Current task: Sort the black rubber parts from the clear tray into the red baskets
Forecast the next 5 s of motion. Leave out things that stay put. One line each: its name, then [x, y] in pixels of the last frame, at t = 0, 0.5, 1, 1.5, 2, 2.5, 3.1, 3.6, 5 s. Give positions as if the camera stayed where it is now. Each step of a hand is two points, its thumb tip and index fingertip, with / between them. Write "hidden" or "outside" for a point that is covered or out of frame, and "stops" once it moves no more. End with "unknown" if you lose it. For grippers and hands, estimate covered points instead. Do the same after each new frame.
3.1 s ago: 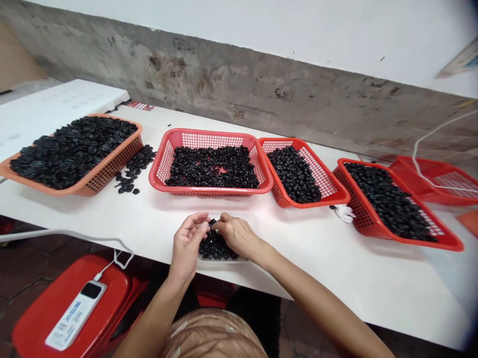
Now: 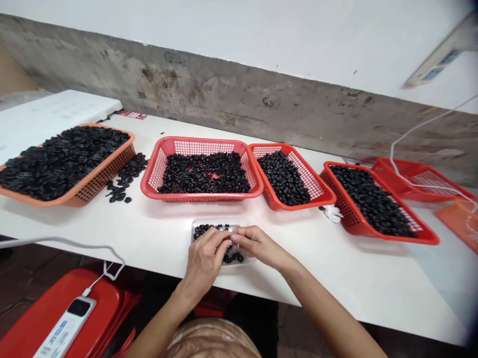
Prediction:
small black rubber part: hidden [224, 238] [222, 239] [221, 239] [223, 242] [223, 243] [212, 234] [205, 232] [224, 249]
left hand: [226, 240]/[235, 235] [223, 236]/[225, 239] [221, 236]/[225, 230] [223, 241]/[224, 232] [220, 244]/[220, 222] [221, 245]/[216, 218] [212, 233]/[208, 226] [206, 232]/[204, 228] [224, 247]/[227, 254]
right hand: [231, 235]/[236, 248] [231, 239]/[226, 237] [237, 236]/[227, 235] [238, 240]/[225, 233] [237, 240]/[223, 234] [236, 246]/[222, 236] [234, 235]/[221, 224] [212, 234]/[211, 239] [230, 249]/[221, 246]

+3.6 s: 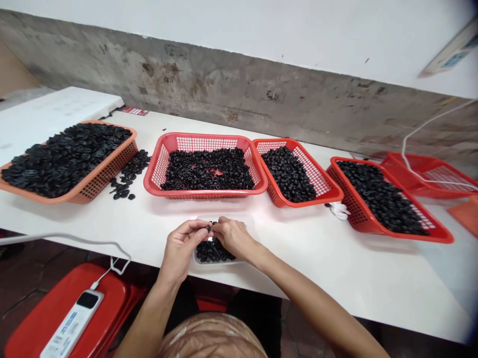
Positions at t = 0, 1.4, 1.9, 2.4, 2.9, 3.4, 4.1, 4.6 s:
small black rubber part: [209, 229] [228, 246] [227, 239] [227, 239] [230, 240] [229, 244] [236, 240] [238, 247]
left hand: [209, 229]/[207, 225] [229, 245]/[231, 252] [226, 242]/[225, 223] [228, 241]/[225, 226] [231, 239]/[234, 240] [233, 245]/[239, 245] [235, 236]/[245, 241] [240, 243]/[249, 239]
right hand: [215, 231]/[214, 236] [235, 246]/[225, 243] [235, 238]/[232, 236] [231, 245]/[225, 233] [228, 246]/[227, 233] [231, 250]/[227, 236] [233, 246]/[229, 233] [238, 248]/[231, 236]

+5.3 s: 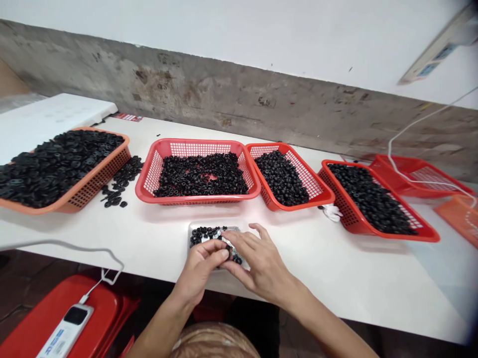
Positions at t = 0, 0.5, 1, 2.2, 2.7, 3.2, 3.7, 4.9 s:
left hand: [230, 250]/[231, 250] [230, 253]/[232, 254] [228, 251]/[232, 250] [233, 249]/[241, 244] [230, 246]/[234, 240] [198, 229]/[198, 223] [197, 231]/[199, 227] [208, 240]/[211, 232]
right hand: [227, 260]/[222, 237] [233, 257]/[223, 248] [226, 254]/[219, 239] [231, 253]/[223, 238] [235, 251]/[227, 235] [254, 212]/[248, 205] [210, 245]/[208, 246] [208, 233]/[217, 247]

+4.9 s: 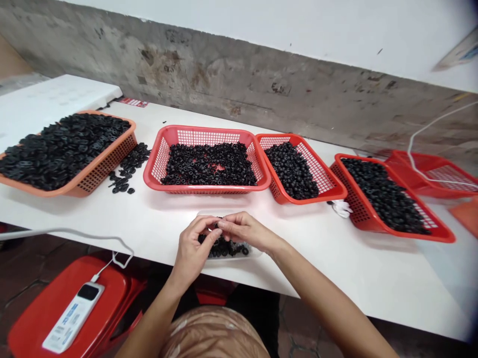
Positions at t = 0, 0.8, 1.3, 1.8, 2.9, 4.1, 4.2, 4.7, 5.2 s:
small black rubber part: hidden hidden [229, 230] [228, 231] [213, 229] [233, 232] stops
left hand: [218, 229]/[221, 221] [220, 229]/[224, 227] [222, 231]/[229, 227] [227, 232]/[223, 220] [215, 228]/[213, 224] [232, 231]/[232, 228] [232, 231]/[233, 231] [232, 234]/[233, 233] [232, 235]/[235, 229]
right hand: [218, 222]/[226, 236] [239, 227]/[235, 222] [230, 221]/[226, 230] [230, 224]/[224, 226] [235, 227]/[232, 230] [243, 233]/[232, 219] [243, 234]/[231, 220] [239, 236]/[226, 230] [247, 227]/[238, 225]

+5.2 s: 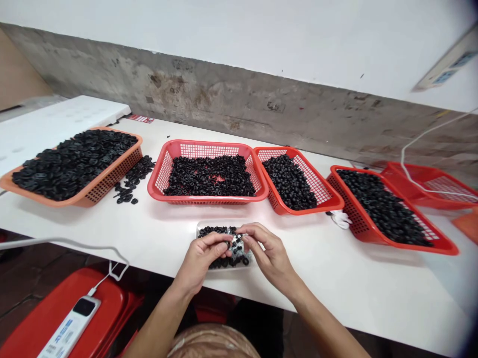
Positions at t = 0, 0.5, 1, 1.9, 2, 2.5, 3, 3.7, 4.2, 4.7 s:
left hand: [231, 244]/[233, 238] [231, 241]/[234, 239] [229, 239]/[233, 238] [231, 237]/[230, 225] [231, 236]/[229, 224] [233, 234]/[235, 228] [233, 237]/[236, 241] [233, 242]/[236, 239] [233, 239]/[236, 241] [228, 239]/[231, 241]
right hand: [244, 237]/[235, 235] [240, 242]/[226, 236] [238, 240]/[224, 235] [239, 235]/[227, 232] [239, 236]/[227, 231] [235, 241]/[230, 226] [229, 241]/[227, 227] [229, 244]/[228, 235] [228, 251]/[228, 226] [234, 239]/[224, 235]

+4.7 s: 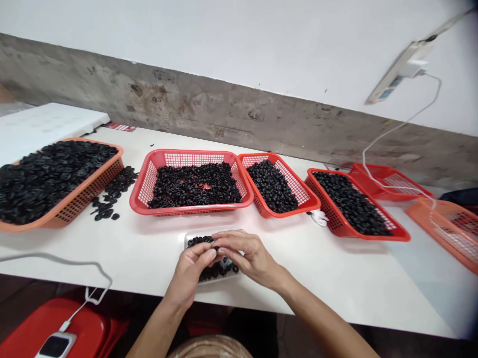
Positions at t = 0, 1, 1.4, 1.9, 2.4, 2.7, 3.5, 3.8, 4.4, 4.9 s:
small black rubber part: [217, 250] [224, 252] [223, 254] [235, 263] hidden hidden hidden hidden hidden hidden
left hand: [217, 250]/[220, 251] [225, 249]/[230, 250] [226, 253]/[233, 254] [208, 252]/[211, 249] [173, 233]/[172, 229] [185, 237]/[185, 237] [179, 245]/[186, 242] [182, 244]/[187, 243] [181, 240]/[186, 238] [183, 240]/[185, 237]
right hand: [222, 250]/[212, 246] [222, 253]/[220, 248] [221, 257]/[219, 253] [235, 257]/[231, 245] [277, 251]/[273, 252] [271, 253]/[270, 267] [270, 255]/[270, 268] [270, 256]/[272, 270] [270, 257]/[269, 267] [268, 256]/[269, 267]

